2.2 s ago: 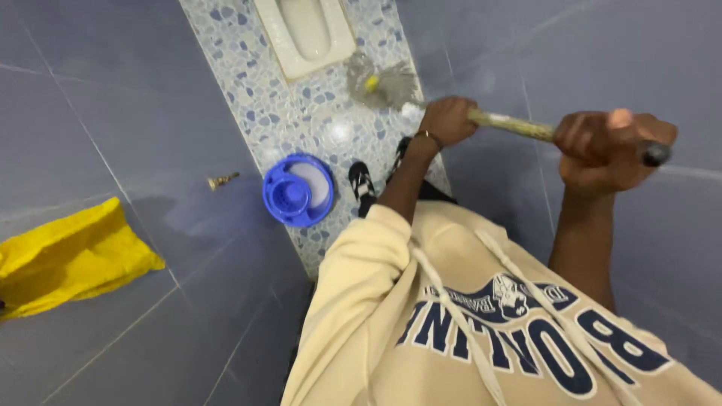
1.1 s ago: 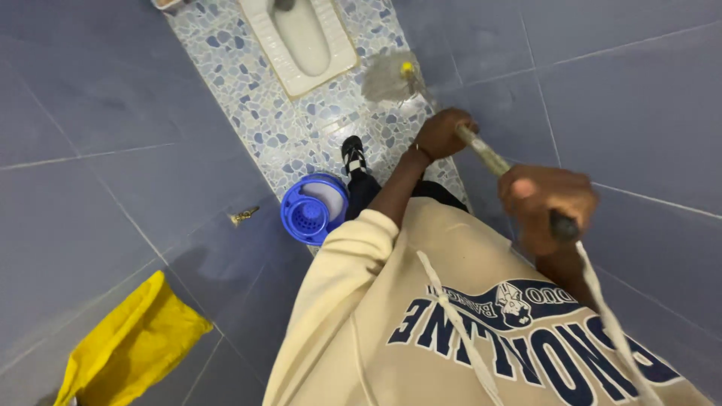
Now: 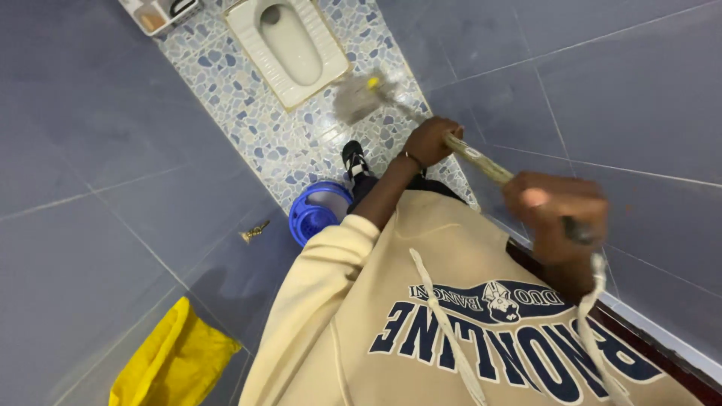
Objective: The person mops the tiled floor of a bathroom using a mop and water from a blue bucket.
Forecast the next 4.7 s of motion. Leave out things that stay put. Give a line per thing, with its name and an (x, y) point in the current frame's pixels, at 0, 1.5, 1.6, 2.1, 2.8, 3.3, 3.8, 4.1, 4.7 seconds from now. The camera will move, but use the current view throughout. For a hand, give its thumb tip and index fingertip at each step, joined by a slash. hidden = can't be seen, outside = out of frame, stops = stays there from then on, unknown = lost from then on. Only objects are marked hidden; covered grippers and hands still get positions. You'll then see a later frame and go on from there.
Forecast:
string mop with long handle: (453, 143) (354, 122) (333, 100) (317, 19) outside outside outside outside outside
left hand: (460, 137)/(455, 139) (365, 125)/(360, 119) (337, 87)/(335, 99) (322, 37)/(322, 43) outside outside outside outside (285, 26)/(282, 44)
right hand: (545, 194)/(540, 226) (436, 162)/(440, 157) (397, 123)/(422, 128) outside outside outside outside outside outside

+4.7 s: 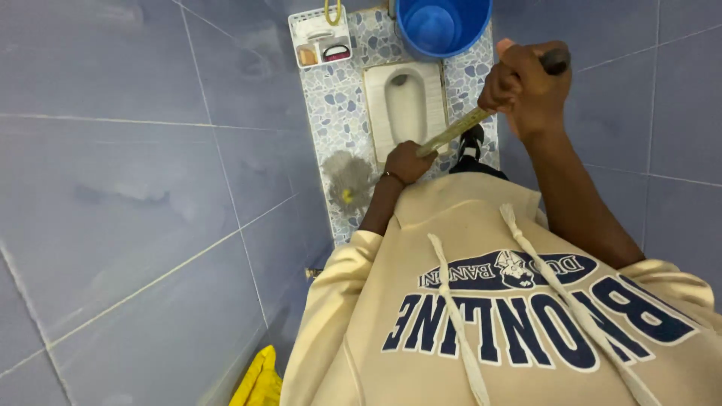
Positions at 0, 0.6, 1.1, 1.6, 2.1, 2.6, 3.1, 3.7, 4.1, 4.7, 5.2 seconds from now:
string mop with long handle: (429, 148) (394, 124) (368, 75) (311, 84) (380, 83) (402, 137) (407, 151) (379, 127) (391, 121) (395, 126) (391, 117)
left hand: (435, 155)/(423, 161) (404, 104)/(399, 112) (371, 84)/(370, 83) (314, 37)/(301, 43) (378, 107)/(376, 107) (409, 130)/(408, 131) (410, 154)/(410, 146) (381, 110)/(378, 121) (396, 122)/(394, 120) (393, 120)/(392, 128) (395, 111)/(391, 119)
right hand: (507, 44)/(529, 96) (454, 165)/(477, 185) (385, 87)/(399, 55) (371, 307)/(369, 296) (425, 149)/(437, 128) (563, 47)/(532, 107) (502, 77)/(510, 111) (462, 160)/(438, 159) (500, 30)/(459, 71) (485, 53)/(463, 90) (474, 92)/(480, 138)

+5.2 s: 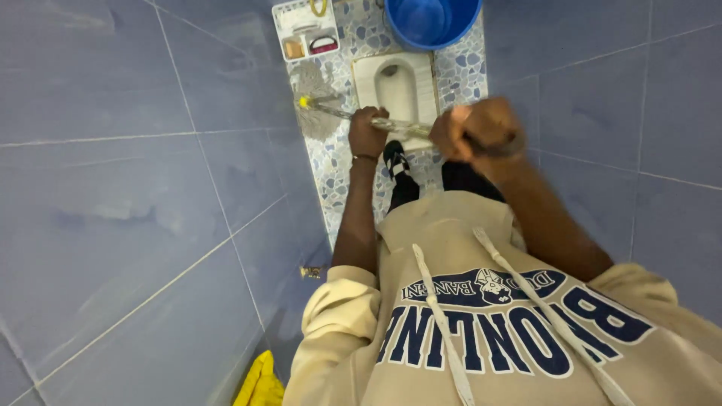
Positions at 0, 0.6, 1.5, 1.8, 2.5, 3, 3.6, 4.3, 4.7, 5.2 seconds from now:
string mop with long handle: (381, 123) (367, 144) (338, 143) (351, 172) (373, 166) (366, 159) (370, 154) (380, 135) (392, 208) (379, 276)
left hand: (386, 112)/(382, 120) (377, 144)/(371, 138) (352, 131)/(351, 132) (357, 163)/(355, 166) (353, 141)/(362, 145) (363, 155)/(362, 160) (356, 120)/(357, 119) (376, 124)/(371, 127) (385, 190)/(382, 194) (380, 229)/(368, 229)
right hand: (466, 109)/(473, 154) (408, 56)/(425, 108) (347, 74)/(364, 103) (337, 102)/(356, 124) (417, 244)/(425, 232) (356, 121)/(377, 127) (414, 249)/(415, 246) (420, 36)/(418, 72) (414, 174)/(429, 182) (358, 286)/(376, 290)

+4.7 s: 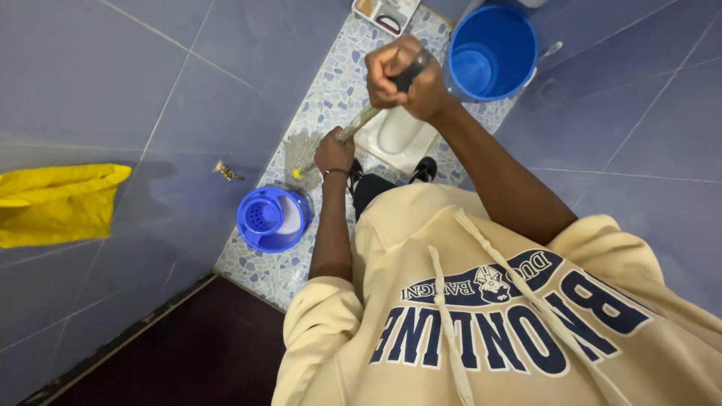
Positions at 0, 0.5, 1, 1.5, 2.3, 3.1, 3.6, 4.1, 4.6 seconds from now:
string mop with long handle: (347, 132) (296, 149) (251, 211) (268, 200) (207, 193) (228, 229) (204, 275) (286, 172) (285, 185)
left hand: (350, 136)/(345, 139) (325, 135)/(315, 127) (309, 144)/(305, 147) (288, 124)/(288, 132) (197, 176)/(208, 165) (107, 352)/(167, 313) outside/(71, 402) (194, 245)/(242, 246) (199, 265)/(250, 267)
right hand: (394, 63)/(398, 90) (282, 79)/(290, 117) (246, 129)/(270, 165) (257, 146)/(273, 139) (353, 232)/(356, 228) (262, 203)/(264, 200) (246, 238)/(248, 234) (314, 155)/(311, 147) (314, 174)/(310, 173)

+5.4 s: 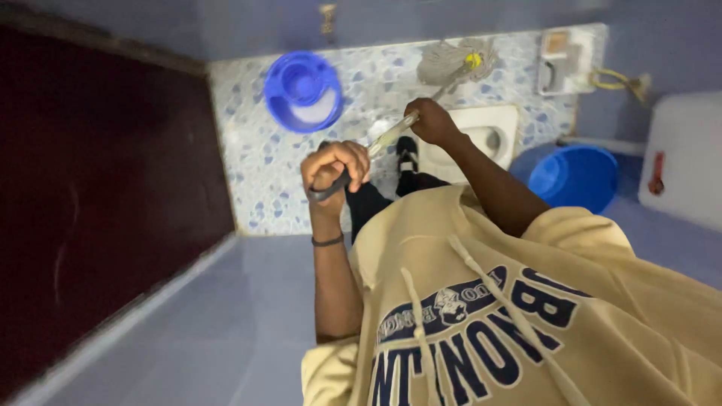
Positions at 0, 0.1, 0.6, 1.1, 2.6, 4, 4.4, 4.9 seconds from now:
string mop with long handle: (407, 121) (430, 120) (398, 140) (365, 136) (304, 118) (321, 202) (329, 211) (329, 170)
left hand: (331, 160)/(352, 176) (368, 149)/(386, 169) (388, 222)/(382, 240) (314, 216)/(328, 240) (211, 189)/(214, 197) (210, 245)/(203, 259) (217, 297)/(218, 293) (257, 262)/(230, 265)
right hand: (412, 123)/(410, 120) (433, 120)/(430, 115) (391, 143)/(388, 143) (362, 142)/(359, 136) (314, 123)/(316, 122) (316, 188)/(326, 195) (334, 192)/(337, 200) (319, 149)/(324, 153)

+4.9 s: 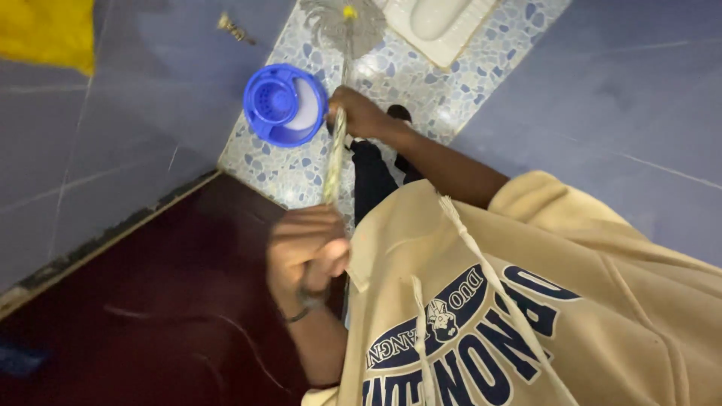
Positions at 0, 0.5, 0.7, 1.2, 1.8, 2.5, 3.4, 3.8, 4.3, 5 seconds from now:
string mop with long handle: (341, 120) (429, 123) (425, 126) (498, 111) (436, 133) (503, 86) (482, 87) (467, 96) (423, 118) (494, 68)
left hand: (339, 240)/(330, 264) (373, 220)/(369, 247) (357, 220)/(360, 248) (461, 186)/(475, 193) (400, 189)/(419, 218) (484, 145)/(452, 173) (488, 188)/(460, 208) (480, 206)/(457, 227) (317, 315)/(318, 309) (399, 243)/(434, 255)
right hand: (327, 120)/(334, 119) (413, 116)/(421, 122) (411, 121)/(417, 124) (488, 107)/(498, 97) (403, 132)/(408, 138) (473, 80)/(482, 91) (458, 73)/(465, 85) (431, 99)/(449, 102) (397, 131)/(401, 129) (459, 61)/(469, 75)

